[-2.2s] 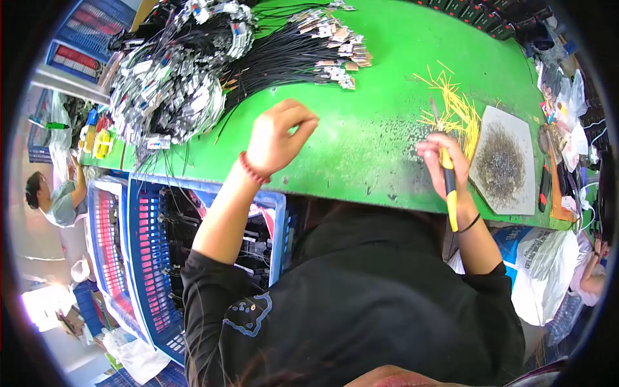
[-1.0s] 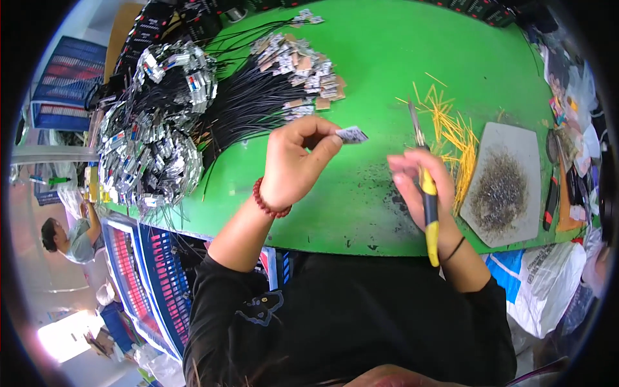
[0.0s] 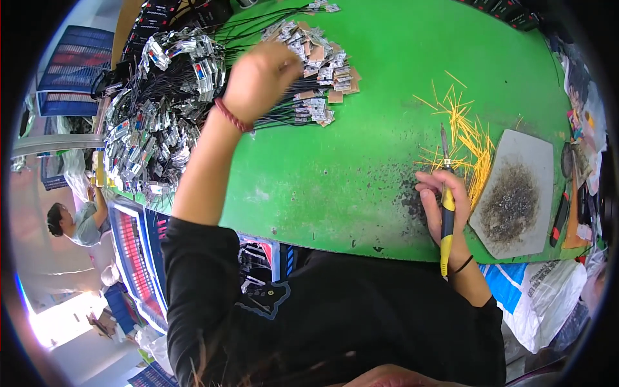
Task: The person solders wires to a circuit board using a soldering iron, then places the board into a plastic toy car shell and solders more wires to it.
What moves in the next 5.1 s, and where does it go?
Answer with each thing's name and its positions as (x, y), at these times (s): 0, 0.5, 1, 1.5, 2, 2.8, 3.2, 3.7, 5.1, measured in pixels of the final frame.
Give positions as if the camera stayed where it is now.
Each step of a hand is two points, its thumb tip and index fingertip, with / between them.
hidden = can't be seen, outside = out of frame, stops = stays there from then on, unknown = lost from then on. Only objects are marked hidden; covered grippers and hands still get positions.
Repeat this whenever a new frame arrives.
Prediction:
yellow and black soldering iron: (448, 198) (439, 203) (463, 220) (485, 228) (505, 250) (542, 198) (540, 193) (541, 192) (457, 244)
small circuit board with black wire: hidden (316, 114) (438, 200) (411, 199) stops
short yellow wire: hidden hidden hidden hidden (408, 145) (386, 154) (387, 153) (389, 153) (402, 203)
left hand: (293, 70)/(294, 62) (313, 115)/(315, 100) (349, 190)/(355, 183) (405, 185)/(401, 177) (399, 141)/(396, 137) (379, 153)/(378, 150) (381, 153)/(379, 151) (382, 152)/(379, 151) (394, 203)/(395, 201)
right hand: (423, 191)/(433, 173) (416, 195)/(423, 176) (437, 209)/(448, 191) (469, 213)/(477, 198) (499, 243)/(504, 217) (534, 179)/(536, 174) (532, 176)/(535, 172) (532, 175)/(535, 171) (443, 239)/(449, 227)

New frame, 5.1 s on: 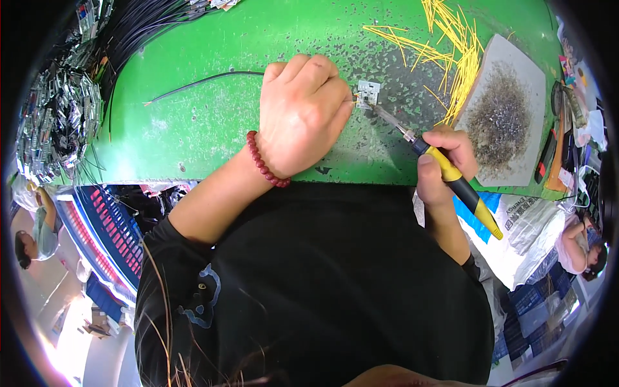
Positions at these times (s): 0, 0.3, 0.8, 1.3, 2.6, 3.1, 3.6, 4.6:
yellow and black soldering iron: (440, 163) (436, 161) (460, 166) (461, 166) (444, 169) (436, 166) (441, 159) (429, 137)
short yellow wire: hidden hidden hidden (395, 43) (356, 107) (356, 106) (354, 103) (335, 110)
left hand: (342, 101)/(342, 98) (344, 101)/(342, 99) (343, 103)/(342, 99) (372, 34)/(374, 27) (341, 106)/(341, 105) (342, 104)/(340, 105) (340, 101)/(338, 101) unknown
right hand: (419, 154)/(427, 137) (414, 153)/(422, 136) (449, 167)/(458, 143) (445, 162)/(456, 144) (432, 165)/(437, 147) (419, 157)/(426, 142) (424, 152)/(436, 132) (407, 113)/(410, 88)

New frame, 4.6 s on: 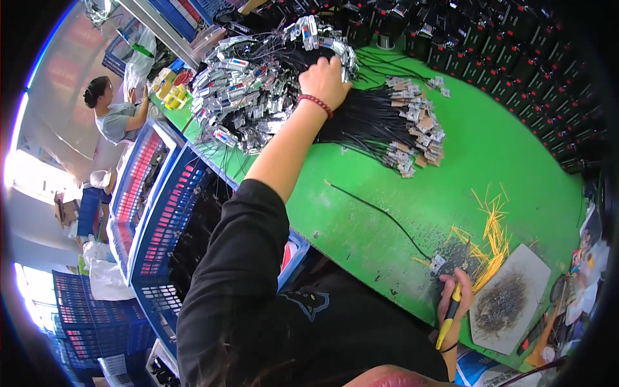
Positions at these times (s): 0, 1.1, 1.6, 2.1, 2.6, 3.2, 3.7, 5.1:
yellow and black soldering iron: (455, 298) (541, 290) (497, 269) (482, 272) (451, 284) (471, 290) (466, 294) (462, 290)
chrome toy car part with black wires: (334, 50) (513, 214) (506, 208) (409, 143) (392, 167) (374, 190) (371, 192) (363, 186)
left hand: (347, 83)/(334, 68) (482, 201)/(490, 194) (496, 210)/(492, 202) (404, 146)/(409, 143) (400, 208)/(414, 193) (431, 266)/(432, 263) (437, 274)/(437, 270) (433, 275)/(435, 273)
right hand: (450, 281)/(457, 268) (514, 274)/(548, 250) (476, 246)/(503, 245) (476, 258)/(480, 249) (441, 267)/(447, 258) (458, 271)/(474, 263) (447, 280)/(468, 272) (444, 277)/(461, 263)

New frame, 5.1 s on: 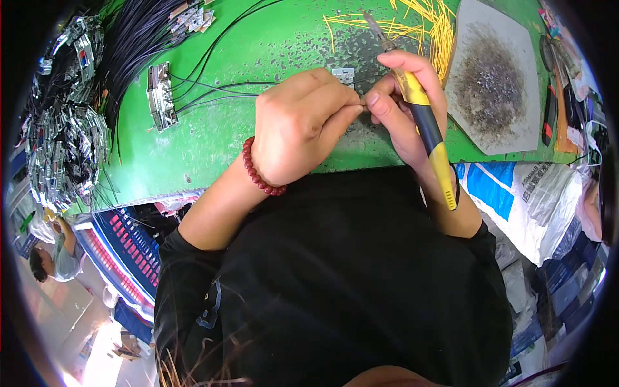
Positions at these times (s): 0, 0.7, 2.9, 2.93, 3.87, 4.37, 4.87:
yellow and black soldering iron: (416, 99) (538, 144) (445, 134) (447, 133) (442, 129) (449, 131) (448, 132)
left hand: (349, 104)/(348, 100) (326, 87)/(327, 85) (338, 82)/(334, 82) unknown
right hand: (369, 95)/(382, 58) (532, 122)/(534, 119) (415, 121)/(424, 109) (419, 121)/(429, 109) (411, 116)/(423, 105) (424, 121)/(433, 111) (425, 121)/(436, 110)

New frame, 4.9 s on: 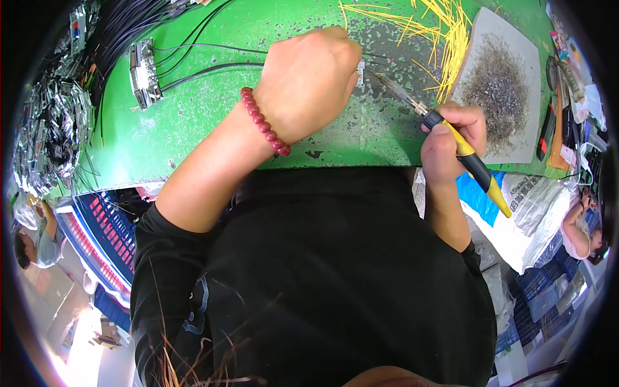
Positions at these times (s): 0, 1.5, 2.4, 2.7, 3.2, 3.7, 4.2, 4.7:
yellow and black soldering iron: (454, 138) (451, 135) (470, 114) (448, 87) (452, 105) (438, 96) (456, 127) (453, 140)
left hand: (346, 67)/(338, 67) (345, 66)/(337, 67) (349, 71)/(347, 64) (360, 74)/(356, 61) (359, 73)/(352, 70) (360, 75)/(353, 74) (350, 73)/(345, 74) (352, 73)/(345, 75)
right hand: (432, 124)/(443, 114) (423, 115)/(435, 108) (436, 82)/(453, 56) (393, 54)/(416, 23) (403, 81)/(434, 54) (383, 79)/(411, 44) (474, 132)/(443, 83) (431, 128)/(438, 114)

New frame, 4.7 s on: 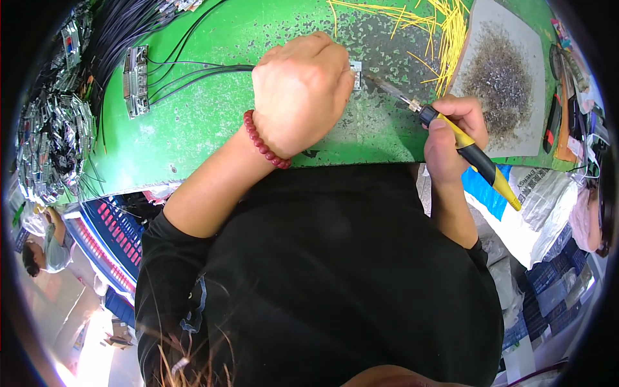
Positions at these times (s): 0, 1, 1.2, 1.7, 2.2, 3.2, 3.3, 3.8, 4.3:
yellow and black soldering iron: (454, 134) (455, 130) (452, 129) (454, 129) (454, 129) (428, 55) (421, 55) (427, 66) (438, 91)
left hand: (345, 68)/(337, 71) (343, 67)/(337, 68) (343, 66)/(334, 69) (342, 65)/(335, 68) (346, 67)/(338, 62) (310, 38)/(299, 35) (317, 42)/(309, 39) (346, 52)/(336, 52) (346, 68)/(338, 64)
right hand: (430, 122)/(437, 107) (433, 118)/(440, 105) (426, 116)/(436, 104) (434, 119)/(442, 107) (439, 118)/(447, 104) (366, 44)/outside (358, 44)/(379, 2) (370, 49)/(397, 14) (380, 73)/(411, 40)

